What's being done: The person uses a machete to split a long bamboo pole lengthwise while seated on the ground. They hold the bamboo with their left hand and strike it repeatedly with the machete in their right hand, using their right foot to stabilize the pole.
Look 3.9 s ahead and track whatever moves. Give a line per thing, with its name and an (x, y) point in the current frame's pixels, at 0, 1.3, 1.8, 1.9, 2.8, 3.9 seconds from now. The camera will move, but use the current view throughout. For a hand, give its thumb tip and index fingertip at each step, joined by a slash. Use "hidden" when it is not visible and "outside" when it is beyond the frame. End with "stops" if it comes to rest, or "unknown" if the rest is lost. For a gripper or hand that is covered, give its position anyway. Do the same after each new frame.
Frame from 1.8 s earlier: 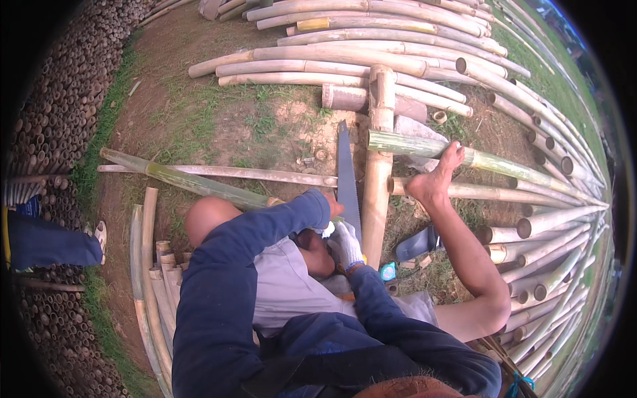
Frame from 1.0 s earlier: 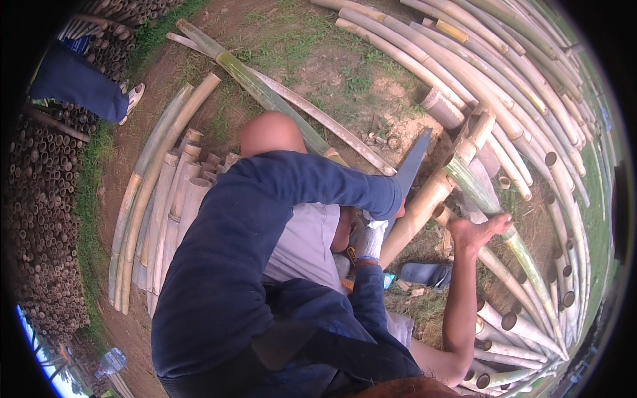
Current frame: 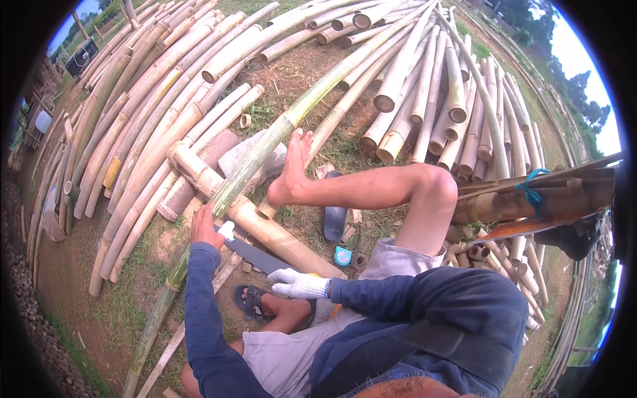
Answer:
short green bamboo section: (162, 306) (167, 319) stops
long green-yellow bamboo pole: (294, 115) (221, 204) (219, 209) (218, 215) (207, 235) (205, 203)
left hand: (227, 225)/(212, 200) (163, 302)/(138, 285) (197, 280)/(193, 249) (203, 282)/(198, 256) (178, 268)/(170, 244) (153, 294)/(143, 269)
right hand: (274, 290)/(269, 279) (280, 301)/(273, 291) (245, 289)/(236, 276) (233, 292)/(221, 280) (227, 275)/(216, 275) (228, 285)/(223, 280)

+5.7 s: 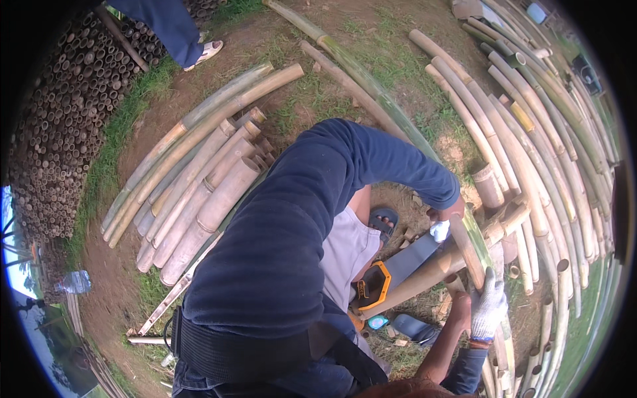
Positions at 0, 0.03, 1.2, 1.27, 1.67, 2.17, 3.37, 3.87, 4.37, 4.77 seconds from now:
thin pale bamboo measuring strip: (398, 133) (403, 133) (449, 166) (451, 167) (454, 171) (491, 229) (430, 188) (430, 188) (426, 183) (432, 192)
left hand: (436, 236)/(442, 223) (436, 230)/(443, 217) (460, 224)/(478, 216) (459, 223)/(477, 216) (459, 215)/(473, 211) (454, 232)/(478, 219) (350, 100)/(369, 88) (354, 114)/(374, 105) (377, 142)/(396, 137) (378, 146)/(392, 135)
right hand: (475, 288)/(493, 264) (481, 296)/(498, 274) (502, 311)/(510, 295) (501, 309)/(510, 291) (496, 303)/(505, 284) (491, 302)/(505, 292) (444, 220)/(459, 210) (437, 214)/(452, 208) stops

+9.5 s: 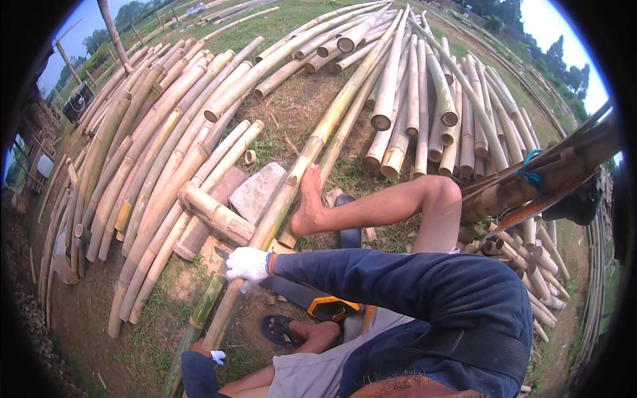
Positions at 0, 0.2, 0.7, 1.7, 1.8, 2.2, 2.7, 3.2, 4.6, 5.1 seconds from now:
long green-yellow bamboo pole: (301, 167) (301, 167) (301, 167) (301, 167) (301, 167) (301, 167) (301, 167) (301, 167) (274, 208) (269, 213)
thin pale bamboo measuring strip: (226, 303) (226, 303) (224, 311) (206, 335) (209, 344) (217, 314) (233, 282) (216, 302) (231, 281) (230, 281)
left hand: (223, 355)/(207, 342) (222, 355)/(209, 341) (222, 356)/(207, 343) (212, 367)/(195, 350) (214, 369)/(197, 350) (226, 328)/(206, 304) (243, 300)/(223, 282) (226, 327)/(208, 306) (246, 291)/(225, 275) (247, 289)/(226, 275)
right hand: (244, 293)/(231, 278) (244, 294)/(231, 279) (242, 294)/(230, 280) (237, 295)/(222, 285) (238, 299)/(222, 290) (238, 290)/(224, 278) (254, 260)/(239, 251) (241, 271)/(226, 262) (333, 326)/(330, 323) (344, 315)/(338, 313)

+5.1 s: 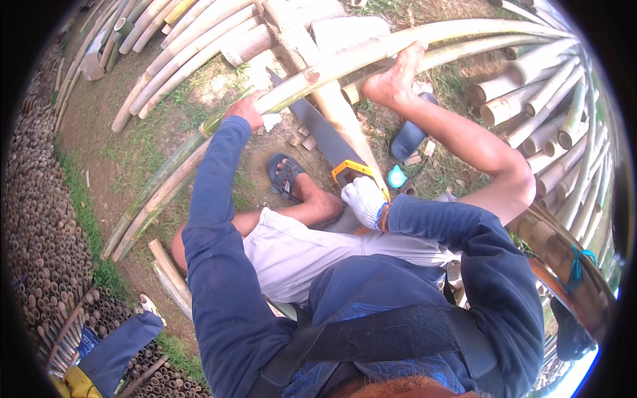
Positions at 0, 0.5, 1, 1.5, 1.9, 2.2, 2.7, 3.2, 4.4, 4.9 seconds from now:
hand saw with orange and black handle: (328, 139) (427, 163) (464, 157) (376, 97) (383, 116) (385, 116) (375, 101) (367, 72) (400, 75) (391, 66)
long green-yellow bamboo pole: (348, 60) (356, 59) (359, 54) (369, 51) (364, 51) (360, 52) (364, 53) (384, 48) (332, 70) (323, 75)
thin pale bamboo measuring strip: (267, 101) (275, 96) (274, 96) (277, 93) (277, 91) (277, 90) (276, 96) (245, 126) (218, 159) (218, 159)
left hand: (279, 117)/(266, 93) (273, 118)/(262, 96) (271, 122)/(259, 99) (262, 122)/(260, 99) (266, 122)/(260, 101) (270, 123)/(259, 101) (274, 119)/(260, 97) (264, 125)/(266, 92) (301, 128)/(313, 101) (291, 102)/(292, 76)
right hand: (354, 202)/(351, 196) (492, 222)/(497, 190) (543, 244)/(546, 220) (404, 164)/(416, 139) (408, 178)/(415, 146) (408, 174)/(412, 142) (403, 163)/(405, 129) (391, 127)/(398, 108) (430, 135)/(436, 131) (424, 147)/(428, 149)

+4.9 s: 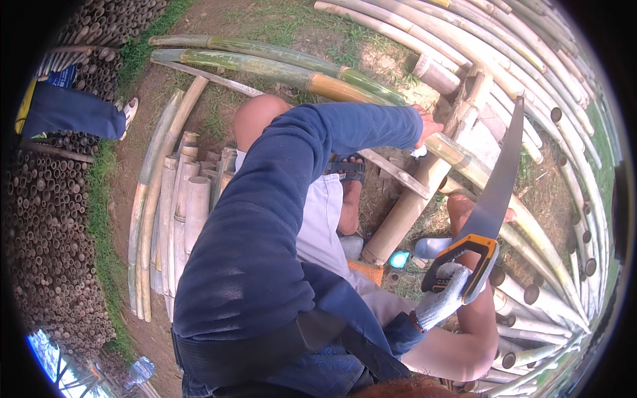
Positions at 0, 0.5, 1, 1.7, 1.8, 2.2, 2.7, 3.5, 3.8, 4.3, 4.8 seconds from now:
hand saw with orange and black handle: (493, 204) (476, 187) (448, 166) (454, 141) (452, 140) (448, 148) (465, 118) (464, 114) (427, 175) (423, 176) (454, 131)
long green-yellow bamboo pole: (458, 156) (449, 121) (472, 135) (468, 130) (465, 130) (464, 127) (466, 128) (466, 127) (458, 122) stops
left hand: (414, 138)/(434, 126) (364, 84)/(390, 69) (373, 85)/(395, 68) (390, 88)/(409, 76) (390, 87)/(409, 75) (393, 88)/(410, 75) (395, 87)/(413, 76) (398, 85)/(414, 77) (393, 86)/(409, 77) (393, 86)/(408, 75) (398, 92)/(410, 76)
right hand: (459, 267)/(460, 271) (438, 244)/(449, 239) (418, 222)/(441, 212) (426, 184)/(447, 177) (426, 179)/(447, 173) (411, 190)/(435, 183) (433, 150)/(455, 149) (433, 150)/(452, 150) (390, 225)/(418, 213) (382, 229)/(412, 218) (421, 168)/(447, 161)

